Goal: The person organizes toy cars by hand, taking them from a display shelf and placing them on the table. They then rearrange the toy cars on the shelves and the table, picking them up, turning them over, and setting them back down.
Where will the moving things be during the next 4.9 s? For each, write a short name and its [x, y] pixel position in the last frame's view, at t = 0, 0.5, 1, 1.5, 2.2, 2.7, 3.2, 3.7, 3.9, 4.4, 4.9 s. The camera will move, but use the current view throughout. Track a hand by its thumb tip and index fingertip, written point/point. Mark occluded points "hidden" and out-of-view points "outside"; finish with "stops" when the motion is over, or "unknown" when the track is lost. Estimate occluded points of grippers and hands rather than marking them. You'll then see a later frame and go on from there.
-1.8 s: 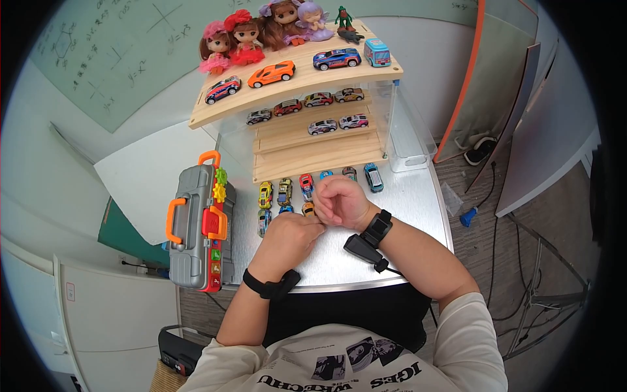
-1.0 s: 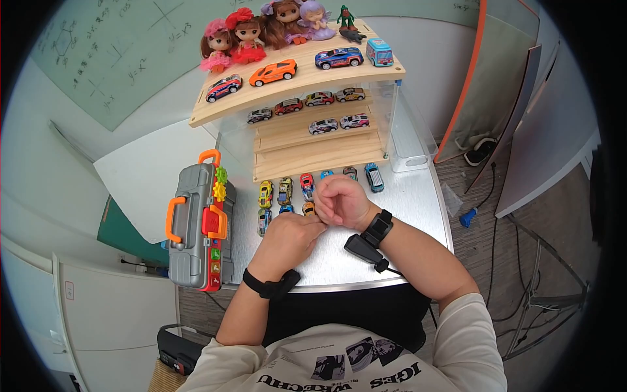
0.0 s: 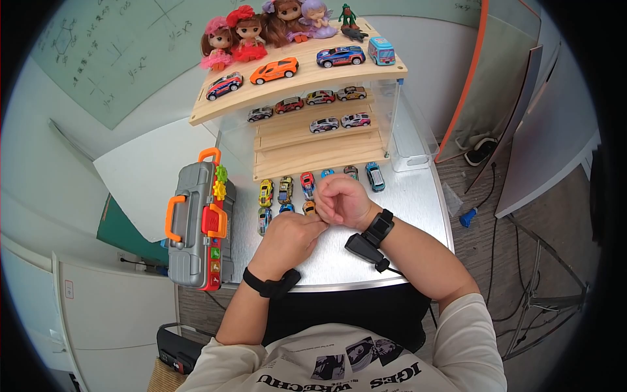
silver toy race car: [324, 125] [324, 125] [324, 125] [324, 125] [324, 125] [324, 125] [321, 127] [315, 149] [339, 203] [336, 223] [331, 215]
left hand: [319, 232]/[322, 230] [318, 232]/[321, 230] [318, 255]/[320, 249] [309, 253]/[310, 249] [307, 242]/[306, 240] [300, 240]/[301, 238] [297, 243]/[299, 244] [298, 242]/[300, 243] [301, 244]/[304, 243] [305, 246]/[309, 233] [301, 246]/[306, 228]
right hand: [325, 189]/[333, 203] [326, 188]/[334, 203] [327, 189]/[335, 203] [327, 188]/[336, 202] [328, 187]/[336, 203] [327, 190]/[335, 204] [320, 149]/[313, 132] [305, 165]/[305, 142] [324, 215]/[328, 192] [329, 240]/[333, 214] [325, 231]/[325, 204]

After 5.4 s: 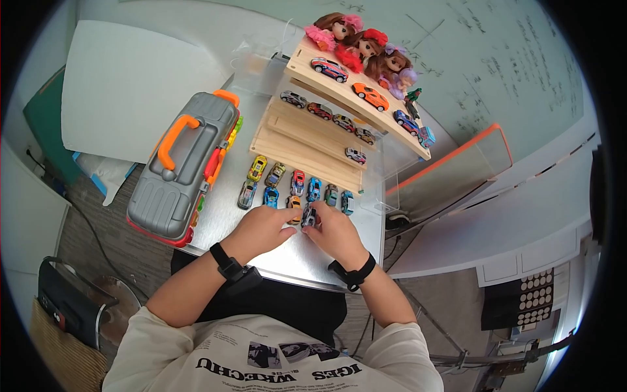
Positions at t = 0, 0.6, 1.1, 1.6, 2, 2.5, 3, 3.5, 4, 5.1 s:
white and pink toy car: [356, 155] [356, 155] [356, 155] [352, 155] [336, 224] [326, 227] [326, 222] stops
tan toy car: [364, 135] [364, 135] [364, 135] [364, 135] [364, 135] [364, 135] [364, 135] [362, 135] [357, 168] [341, 229]
right hand: [306, 229]/[314, 207] [309, 232]/[309, 215] [329, 205]/[334, 178] [353, 165]/[357, 156] [333, 228]/[342, 220] [329, 240]/[331, 218] [329, 233]/[333, 213] [361, 148]/[364, 129] [354, 175]/[362, 171] [340, 240]/[344, 222]

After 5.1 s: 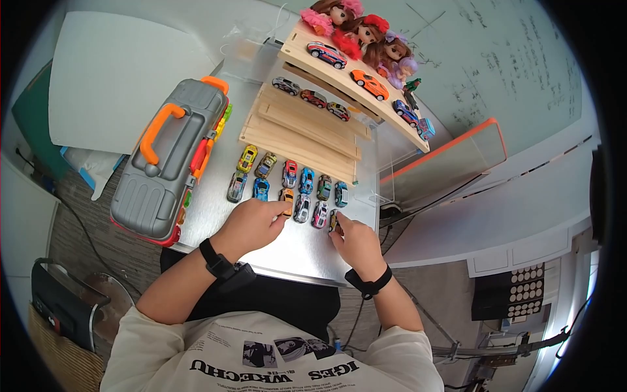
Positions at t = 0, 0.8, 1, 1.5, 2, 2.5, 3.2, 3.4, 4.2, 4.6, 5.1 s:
yellow, white and red toy car: [338, 111] [338, 111] [338, 111] [334, 108] [340, 129] [311, 242] [285, 239] stops
red toy car with white roof: [312, 98] [312, 98] [312, 98] [312, 98] [312, 98] [312, 98] [312, 98] [312, 98] [320, 143] [329, 247] [313, 243]
left hand: [283, 218]/[290, 209] [283, 219]/[289, 212] [283, 219]/[289, 210] [281, 221]/[287, 212] [281, 220]/[288, 212] [283, 218]/[290, 204] [291, 246]/[286, 227] [283, 252]/[283, 234] [285, 245]/[278, 233] [285, 244]/[284, 231] [287, 245]/[284, 233]
right hand: [334, 233]/[338, 215] [334, 230]/[341, 211] [340, 208]/[350, 195] [332, 121]/[341, 106] [338, 136]/[347, 125] [312, 251]/[314, 235] [323, 195]/[327, 177] [323, 145]/[328, 124] [323, 152]/[328, 138] [331, 254]/[332, 239] [317, 253]/[318, 239]

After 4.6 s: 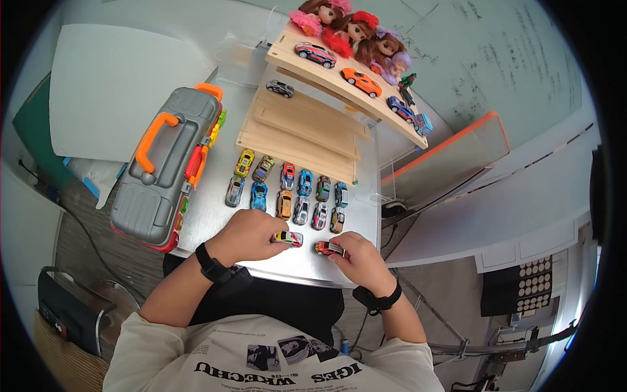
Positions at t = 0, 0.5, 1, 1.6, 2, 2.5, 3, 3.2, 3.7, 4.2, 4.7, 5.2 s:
yellow, white and red toy car: [288, 238] [284, 241] [281, 240] [285, 244] [285, 244] [282, 242] [277, 239] [267, 238] [236, 227] [242, 223] stops
red toy car with white roof: [329, 249] [312, 245] [304, 243] stops
grey and black toy car: [280, 88] [280, 88] [280, 88] [282, 91] [288, 93] [344, 245] [330, 249] [328, 249] [316, 245] [321, 245] stops
left hand: [284, 247]/[283, 234] [286, 248]/[282, 236] [285, 249]/[272, 237] [282, 251]/[287, 242] [283, 249]/[284, 243] [285, 246]/[286, 240] [287, 246]/[288, 237] [272, 247]/[276, 237] [238, 237]/[243, 222] [243, 235]/[252, 217] [242, 237]/[253, 217] [241, 237]/[246, 221]
right hand: [331, 256]/[332, 241] [317, 255]/[317, 241] [309, 247]/[309, 231] [288, 99]/[290, 84] [289, 102]/[295, 88] [348, 251]/[351, 238] [339, 257]/[338, 247] [337, 259]/[336, 247] [326, 256]/[324, 243] [331, 255]/[330, 242] stops

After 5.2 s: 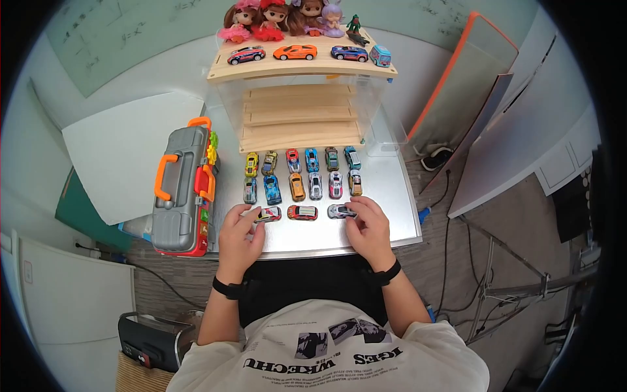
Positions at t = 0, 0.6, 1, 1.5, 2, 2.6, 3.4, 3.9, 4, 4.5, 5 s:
left hand: [260, 226]/[259, 211] [254, 158]/[243, 148] [255, 161]/[245, 154] [255, 163]/[245, 156] [258, 161]/[248, 153] [266, 170]/[258, 168] [268, 168]/[257, 172] [259, 159]/[253, 163] [257, 158]/[252, 161] [255, 163]/[245, 153] [254, 165]/[243, 154]
right hand: [351, 219]/[349, 206] [351, 128]/[339, 131] [360, 134]/[344, 130] [357, 137]/[343, 132] [355, 142]/[343, 134] [354, 144]/[341, 136] [361, 143]/[344, 136] [359, 145]/[355, 152] [361, 147]/[358, 153] [365, 151]/[364, 160] [359, 152]/[362, 160]

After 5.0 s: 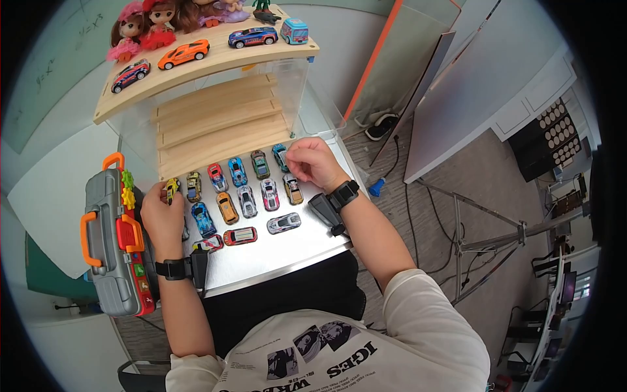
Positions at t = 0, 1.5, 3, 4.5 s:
bright yellow toy race car: [171, 189] [177, 98] [175, 101] [168, 105]
left hand: [176, 194]/[163, 184] [170, 108]/[170, 98] [161, 106]/[170, 92] [198, 171]/[186, 171]

